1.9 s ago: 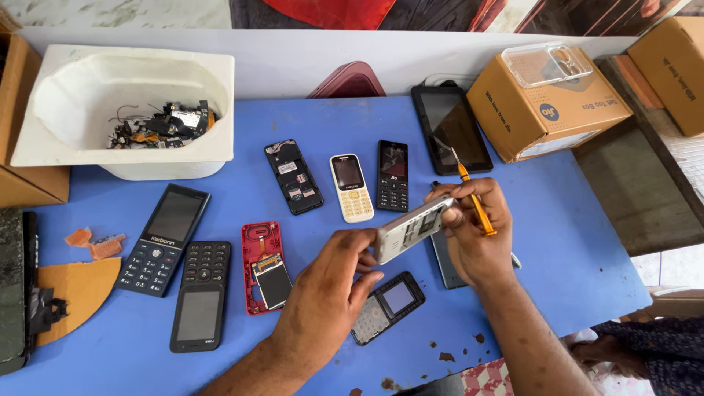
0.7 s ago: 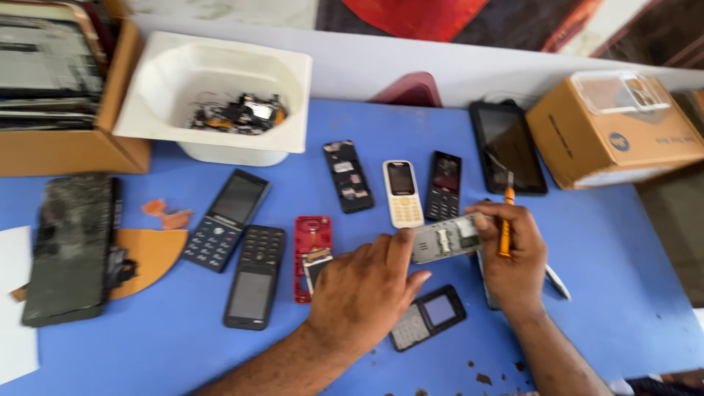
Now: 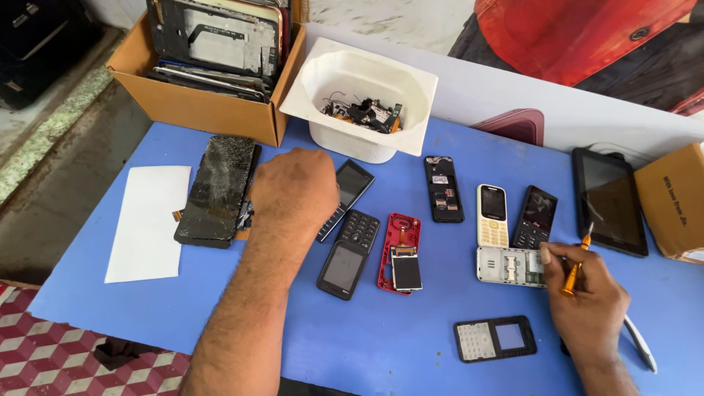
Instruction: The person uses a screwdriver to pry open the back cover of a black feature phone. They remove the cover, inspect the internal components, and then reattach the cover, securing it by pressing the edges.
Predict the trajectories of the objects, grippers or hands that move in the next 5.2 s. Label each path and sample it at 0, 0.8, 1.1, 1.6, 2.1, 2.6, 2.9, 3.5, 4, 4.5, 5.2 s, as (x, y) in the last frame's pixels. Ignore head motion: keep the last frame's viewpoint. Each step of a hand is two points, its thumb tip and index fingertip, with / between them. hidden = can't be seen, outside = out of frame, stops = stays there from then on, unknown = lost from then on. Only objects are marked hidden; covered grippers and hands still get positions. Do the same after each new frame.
black feature phone with open back: (443, 189) (443, 189) (443, 189) (443, 189) (443, 189) (447, 186) (453, 189) (445, 204) (472, 209) (483, 218) (509, 241)
silver-white feature phone body: (517, 267) (512, 273) (512, 271) (507, 270) (508, 273) (555, 258) (562, 251) (560, 234) (551, 228) (549, 229) (575, 219)
orange screwdriver: (577, 262) (568, 266) (568, 264) (563, 263) (566, 265) (648, 272) (654, 270) (644, 266) (620, 261) (612, 258) (613, 257)
left hand: (331, 186)/(315, 179) (356, 204)/(321, 185) (360, 205)/(323, 187) (397, 198)/(376, 193) (428, 214)/(422, 207) (441, 228)/(436, 223) (442, 236)/(439, 225) (435, 234)/(441, 227) (453, 187)/(455, 183) (452, 192)/(466, 201) (477, 209)/(491, 195)
right hand: (546, 254)/(554, 245) (541, 266)/(551, 254) (540, 265)/(553, 253) (536, 267)/(549, 259) (536, 267)/(550, 262) (601, 256)/(619, 257) (607, 251)/(627, 255) (598, 248)/(617, 250) (571, 250)/(592, 249) (574, 253)/(587, 251) (535, 293)/(580, 247)

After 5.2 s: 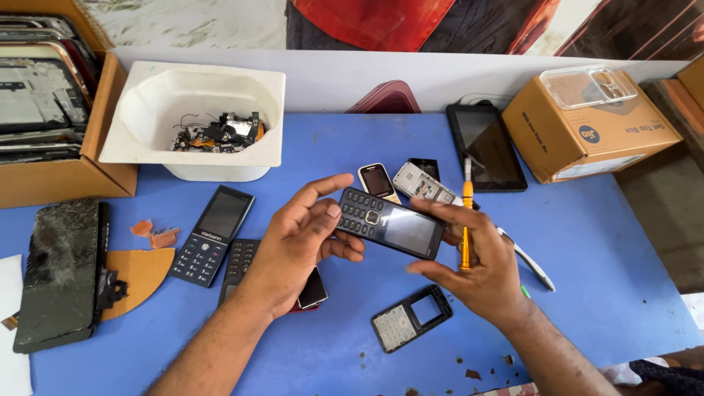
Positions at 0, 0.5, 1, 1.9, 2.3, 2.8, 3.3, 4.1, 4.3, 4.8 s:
black feature phone with open back: (388, 223) (386, 217) (393, 249) (399, 260) (396, 254) (396, 259) (397, 263) (394, 255) stops
orange screwdriver: (466, 215) (439, 213) (424, 239) (457, 248) (456, 246) (452, 247) (453, 250) (445, 242) (446, 240) (448, 245)
left hand: (335, 208)/(353, 186) (388, 247)/(371, 171) (411, 279)/(381, 200) (401, 287)/(414, 233) (397, 281)/(413, 238) (401, 287)/(404, 223) (402, 292)/(398, 218) (399, 288)/(390, 208) stops
right hand: (413, 270)/(439, 214) (402, 269)/(414, 218) (412, 284)/(411, 240) (415, 299)/(417, 247) (412, 297)/(421, 252) (406, 293)/(416, 248) (404, 290)/(418, 246) (400, 287)/(415, 240) (399, 287)/(415, 240) (398, 286)/(414, 247)

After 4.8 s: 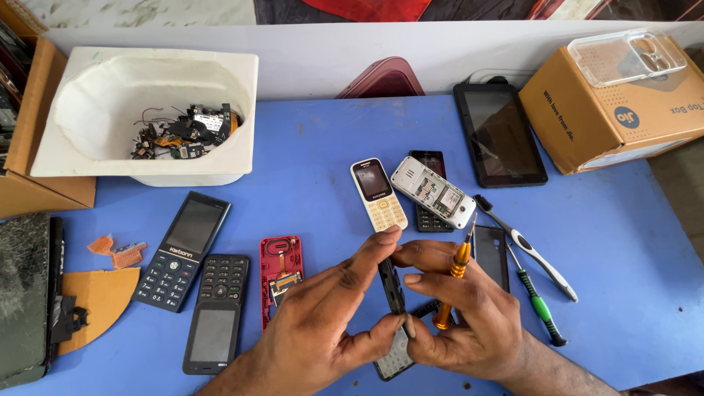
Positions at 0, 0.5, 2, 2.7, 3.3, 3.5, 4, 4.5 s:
orange screwdriver: (456, 272) (461, 270) (457, 264) (459, 253) (452, 260) (454, 258) (448, 266) (449, 241)
left hand: (400, 325)/(383, 233) (400, 329)/(393, 242) (392, 310)/(388, 253) (396, 317)/(395, 261) (393, 316)/(390, 257) (395, 317)/(392, 259) (389, 305)/(391, 257) (398, 319)/(396, 257)
right hand: (396, 320)/(415, 275) (407, 301)/(423, 266) (400, 335)/(416, 277) (411, 328)/(424, 267) (402, 333)/(415, 269) (401, 332)/(413, 271) (401, 325)/(412, 269) (409, 326)/(418, 251)

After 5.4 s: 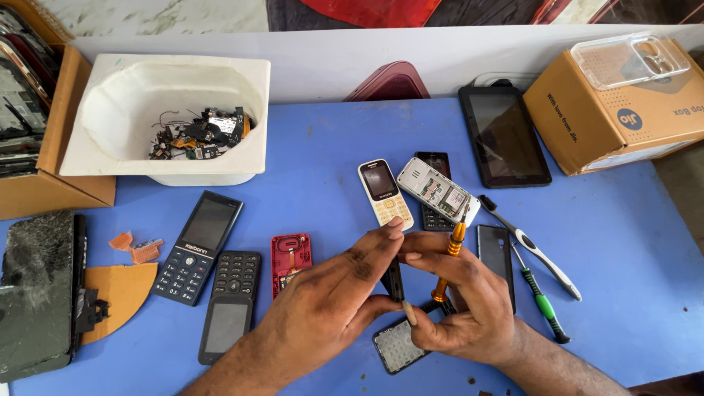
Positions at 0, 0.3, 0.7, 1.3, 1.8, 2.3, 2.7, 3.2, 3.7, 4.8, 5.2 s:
black feature phone with open back: (392, 278) (392, 276) (392, 280) (392, 281) (383, 275) (411, 280) (399, 271) (399, 268) (411, 263) (435, 278) (437, 280)
orange screwdriver: (452, 250) (452, 255) (450, 267) (454, 267) (453, 249) (478, 244) (506, 240) (495, 225) (484, 216) (515, 210) (517, 210)
left hand: (397, 310)/(394, 231) (396, 307)/(395, 232) (399, 309)/(394, 237) (398, 309)/(395, 238) (401, 301)/(380, 228) (396, 297)/(388, 246) (393, 295)/(364, 245) (389, 292)/(362, 229) (395, 300)/(378, 228) (398, 325)/(348, 265) (397, 327)/(360, 261)
right hand: (401, 306)/(419, 253) (400, 302)/(414, 259) (400, 303)/(412, 264) (400, 301)/(417, 259) (423, 297)/(423, 254) (432, 293)/(452, 255) (448, 286)/(477, 249) (494, 260)/(473, 243) (451, 248)/(458, 224) (501, 258)/(503, 242) (503, 261)/(505, 244)

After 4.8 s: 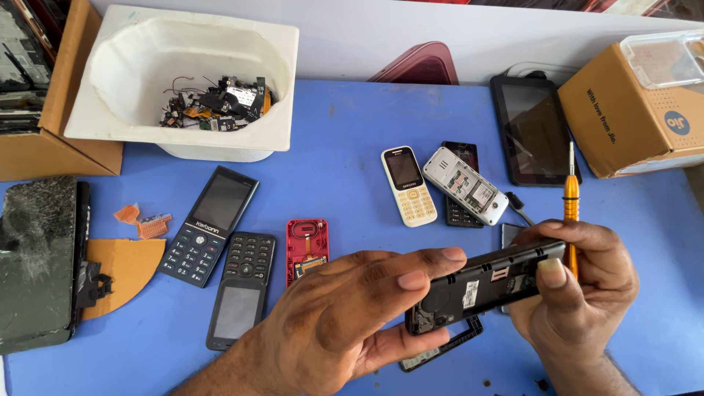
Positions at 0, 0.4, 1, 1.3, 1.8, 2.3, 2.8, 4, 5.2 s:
orange screwdriver: (571, 215) (574, 215) (580, 217) (584, 217) (587, 228) (580, 230) (573, 223) (560, 215) (557, 207)
left hand: (445, 337)/(419, 274) (444, 339)/(432, 270) (445, 342)/(435, 279) (444, 335)/(432, 270) (432, 316)/(425, 241) (431, 318)/(419, 248) (432, 320)/(416, 247) (431, 323)/(419, 247) (430, 336)/(417, 258)
right hand: (552, 267)/(549, 248) (555, 270)/(552, 251) (563, 270)/(558, 255) (563, 276)/(560, 258) (562, 302)/(551, 265) (571, 308)/(545, 271) (576, 295)/(541, 261) (576, 274)/(537, 253) (608, 268)/(544, 242)

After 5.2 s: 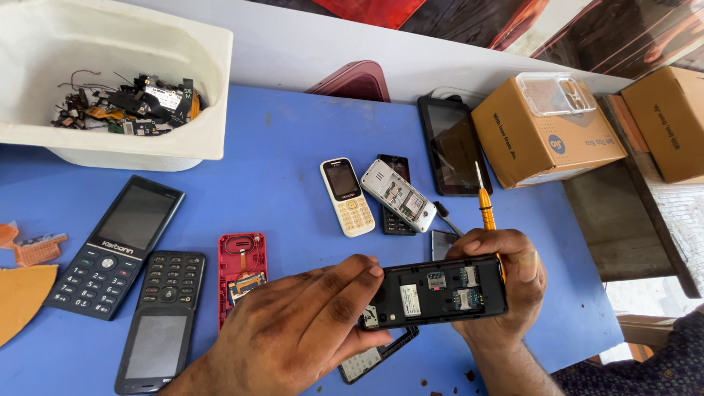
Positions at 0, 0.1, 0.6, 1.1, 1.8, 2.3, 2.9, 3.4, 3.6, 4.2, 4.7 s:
black feature phone with open back: (432, 293) (433, 292) (430, 294) (432, 301) (435, 309) (431, 307) (419, 285) (391, 283) (382, 286) (379, 290) (379, 291)
orange screwdriver: (487, 217) (489, 217) (488, 217) (488, 217) (483, 215) (482, 215) (478, 224) (459, 239) (442, 247) (431, 245) (427, 244)
left hand: (385, 345)/(372, 269) (386, 345)/(373, 269) (383, 339)/(370, 272) (389, 359)/(375, 280) (397, 370)/(380, 296) (392, 358)/(379, 287) (382, 326)/(372, 261) (374, 325)/(366, 247) (378, 325)/(368, 249) (390, 330)/(400, 245) (389, 330)/(404, 249)
right hand: (529, 268)/(477, 247) (453, 268)/(477, 252) (532, 273)/(475, 253) (530, 261)/(474, 252) (519, 256)/(474, 256) (510, 259)/(472, 259) (472, 263)/(453, 243) (428, 317)/(419, 246) (401, 318)/(404, 246) (398, 312)/(396, 249) (395, 308)/(392, 256)

